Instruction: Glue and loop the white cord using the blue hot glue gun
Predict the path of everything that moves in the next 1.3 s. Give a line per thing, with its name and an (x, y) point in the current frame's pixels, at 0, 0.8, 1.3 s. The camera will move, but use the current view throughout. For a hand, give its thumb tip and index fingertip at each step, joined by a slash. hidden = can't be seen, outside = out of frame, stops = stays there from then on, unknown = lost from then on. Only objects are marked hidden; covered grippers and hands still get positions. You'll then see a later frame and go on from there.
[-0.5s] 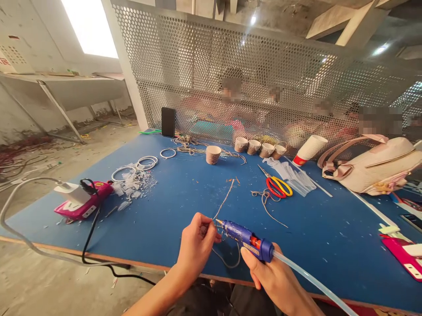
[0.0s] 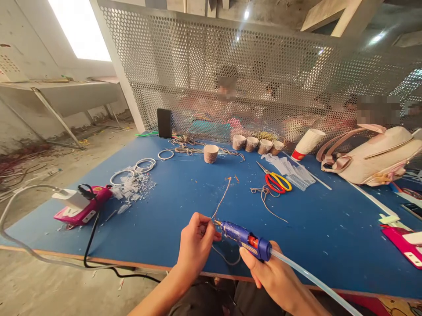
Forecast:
right hand: (244, 248)/(247, 268) (243, 243)/(245, 264) (240, 246)/(238, 260)

